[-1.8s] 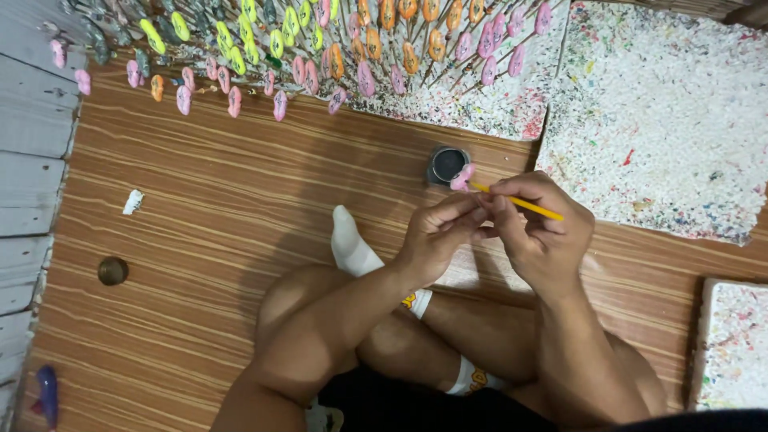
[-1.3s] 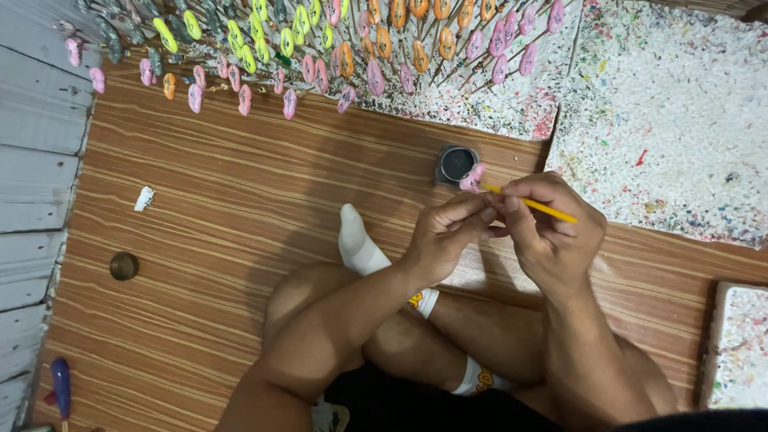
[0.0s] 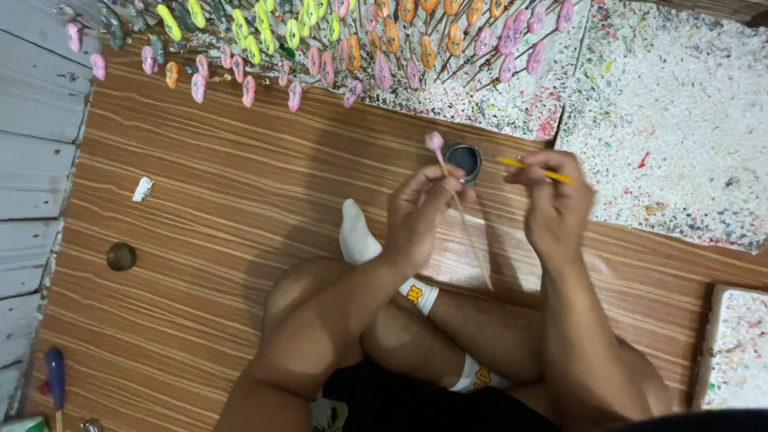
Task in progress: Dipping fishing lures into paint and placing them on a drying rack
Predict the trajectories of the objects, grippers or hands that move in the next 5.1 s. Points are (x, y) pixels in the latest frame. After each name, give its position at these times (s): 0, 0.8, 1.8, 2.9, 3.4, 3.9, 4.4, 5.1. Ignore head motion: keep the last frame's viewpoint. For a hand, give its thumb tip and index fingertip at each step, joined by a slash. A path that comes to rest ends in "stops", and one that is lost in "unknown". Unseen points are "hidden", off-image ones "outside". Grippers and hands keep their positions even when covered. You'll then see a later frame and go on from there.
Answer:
yellow paintbrush: (535, 170) (494, 162) (516, 211) (516, 216) (620, 258) (600, 264) (523, 224) (543, 198)
pink lure on a stick: (434, 142) (427, 132) (466, 179) (468, 181) (482, 195) (491, 219) (493, 219) (570, 155)
left hand: (451, 181)/(461, 174) (433, 170)/(450, 153) (488, 207)/(495, 196) (487, 208)/(494, 196) (471, 213)/(483, 194) (467, 214)/(487, 205) (463, 218)/(490, 216) (501, 207)/(516, 180)
right hand: (533, 166)/(524, 163) (490, 164)/(489, 157) (501, 200)/(500, 201) (505, 209)/(502, 209) (622, 255)/(620, 247) (600, 263)/(594, 250) (504, 217)/(505, 195) (522, 181)/(525, 178)

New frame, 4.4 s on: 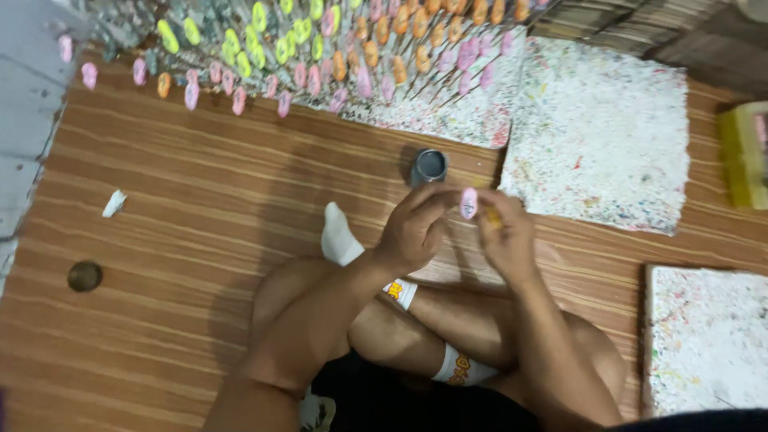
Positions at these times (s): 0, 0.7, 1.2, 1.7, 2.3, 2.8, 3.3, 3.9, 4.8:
yellow paintbrush: (492, 216) (506, 195) (531, 126) (549, 58) (522, 27) (515, 31) (510, 34) (512, 36) (522, 145)
pink lure on a stick: (468, 203) (525, 156) (562, 83) (591, 25) outside outside outside outside (546, 0)
left hand: (443, 204)/(465, 201) (472, 202)/(483, 178) (489, 170)/(485, 142) (496, 149)/(482, 114) (489, 143)/(475, 108) (492, 140)/(477, 105) (493, 142)/(479, 105) (492, 141)/(478, 106) (490, 158)/(481, 125)
right hand: (475, 211)/(475, 191) (488, 182)/(490, 179) (514, 112)/(518, 109) (533, 50)/(535, 48) (506, 12)/(509, 12) (500, 13)/(502, 13) (500, 18)/(500, 17) (502, 26)/(503, 19) (518, 128)/(509, 130)

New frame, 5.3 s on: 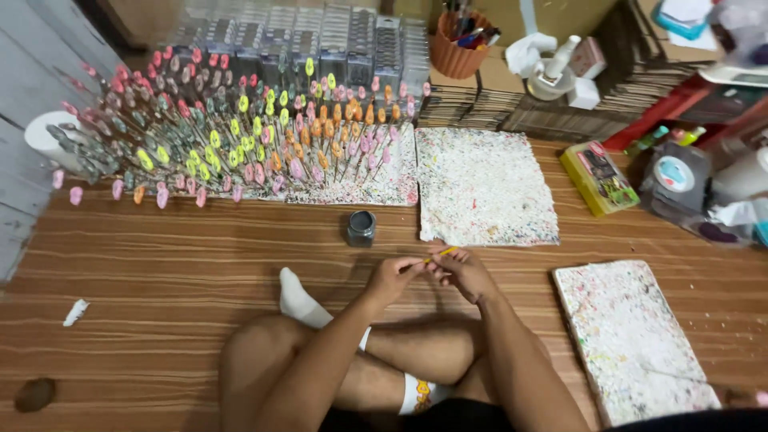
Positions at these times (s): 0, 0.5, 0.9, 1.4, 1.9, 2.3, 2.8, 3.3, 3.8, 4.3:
yellow paintbrush: (442, 254) (575, 309) (638, 394) (673, 398) (684, 401) (598, 271) (361, 237) (396, 219) (376, 225) (370, 227)
pink lure on a stick: (762, 397) (762, 397) (762, 397) (762, 397) outside (663, 227) (317, 184) (311, 171) (327, 171) (321, 173)
left hand: (424, 266)/(426, 264) (406, 285)/(405, 282) (532, 309)/(537, 298) (568, 331)/(564, 315) (559, 327)/(558, 310) (403, 277)/(404, 256) (343, 231)/(343, 211) (326, 217)/(336, 207) stops
right hand: (434, 257)/(429, 255) (561, 301)/(551, 302) (637, 382)/(619, 375) (672, 389)/(670, 381) (701, 390)/(693, 381) (595, 258)/(580, 253) (354, 239)/(347, 236) (389, 216)/(376, 227) (372, 223)/(369, 228) (365, 227)/(366, 228)

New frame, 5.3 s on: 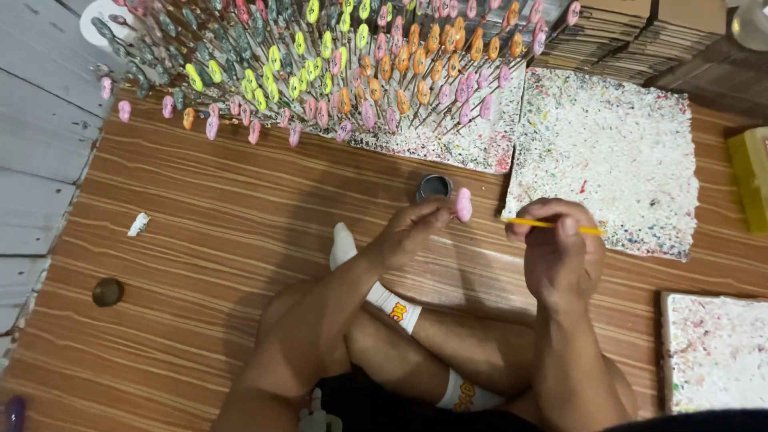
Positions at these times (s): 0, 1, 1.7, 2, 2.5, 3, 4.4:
yellow paintbrush: (554, 226) (531, 255) (526, 261) (527, 260) (529, 257) (529, 246) (490, 199)
pink lure on a stick: (463, 204) (471, 243) (468, 246) (469, 247) (468, 248) (467, 247) (421, 167)
left hand: (444, 215)/(463, 216) (450, 246)/(470, 251) (450, 247)/(465, 255) (450, 247)/(466, 253) (448, 248)/(465, 255) (448, 246)/(466, 251) (414, 197)/(430, 191)
right hand: (571, 221)/(536, 213) (505, 253)/(499, 252) (500, 256)/(492, 258) (500, 253)/(494, 256) (503, 253)/(496, 255) (507, 237)/(495, 235) (489, 197)/(481, 196)

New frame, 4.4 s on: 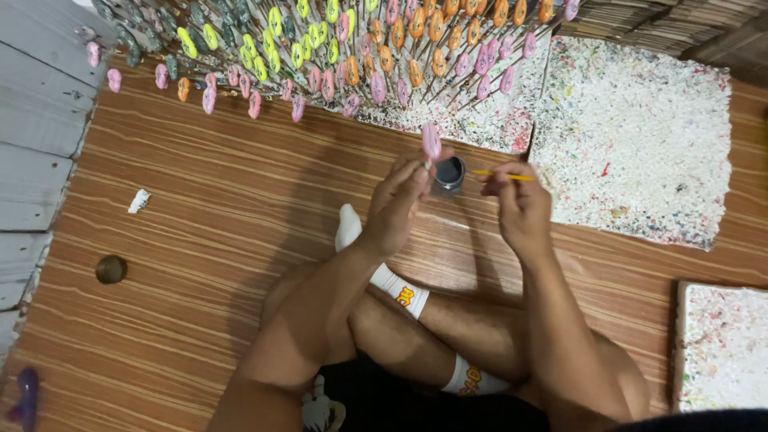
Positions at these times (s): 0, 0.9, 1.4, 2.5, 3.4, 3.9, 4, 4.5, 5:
yellow paintbrush: (504, 175) (483, 163) (498, 188) (504, 186) (485, 204) (475, 169) (474, 168) (497, 165) (492, 192)
pink lure on a stick: (431, 140) (412, 127) (446, 172) (450, 175) (451, 173) (397, 123) (399, 122) (420, 138) (443, 174)
left hand: (422, 174)/(440, 167) (423, 169)/(437, 155) (470, 208)/(476, 200) (477, 207)/(485, 198) (474, 213)/(482, 208) (410, 166)/(420, 153) (404, 164)/(423, 148) (430, 175)/(442, 161) (466, 204)/(471, 193)
right hand: (504, 174)/(495, 172) (490, 163)/(481, 160) (480, 189)/(481, 182) (489, 183)/(486, 180) (470, 196)/(468, 196) (474, 170)/(472, 167) (473, 171)/(471, 167) (503, 164)/(496, 160) (477, 190)/(478, 183)

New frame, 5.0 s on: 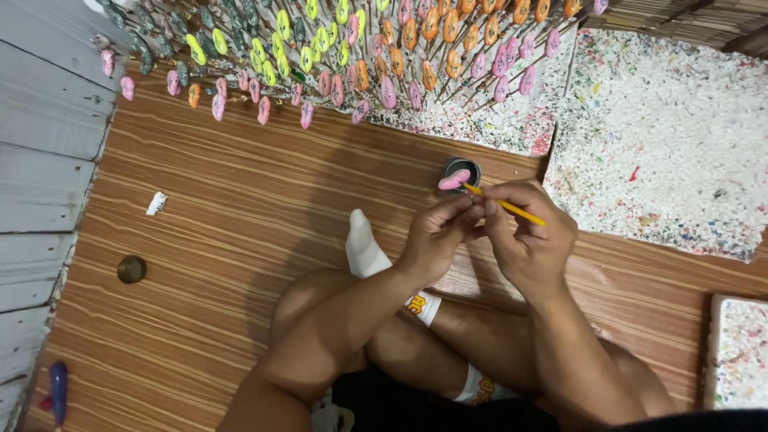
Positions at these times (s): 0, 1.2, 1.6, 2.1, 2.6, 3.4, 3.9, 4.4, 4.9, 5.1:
yellow paintbrush: (504, 204) (497, 210) (475, 216) (498, 217) (531, 223) (624, 47) (611, 3) (591, 9) (605, 3) outside
pink lure on a stick: (454, 180) (456, 181) (454, 177) (437, 151) (529, 165) outside outside outside outside outside
left hand: (478, 211)/(483, 199) (480, 213)/(485, 205) (470, 214)/(480, 209) (456, 191)/(449, 177) (503, 219)/(500, 202) (535, 178)/(523, 137) (530, 175)/(521, 139) stops
right hand: (488, 201)/(489, 194) (483, 204)/(483, 204) (461, 207)/(455, 204) (467, 215)/(474, 200) (512, 211)/(514, 202) (608, 40)/(612, 35) outside (577, 0)/outside outside outside

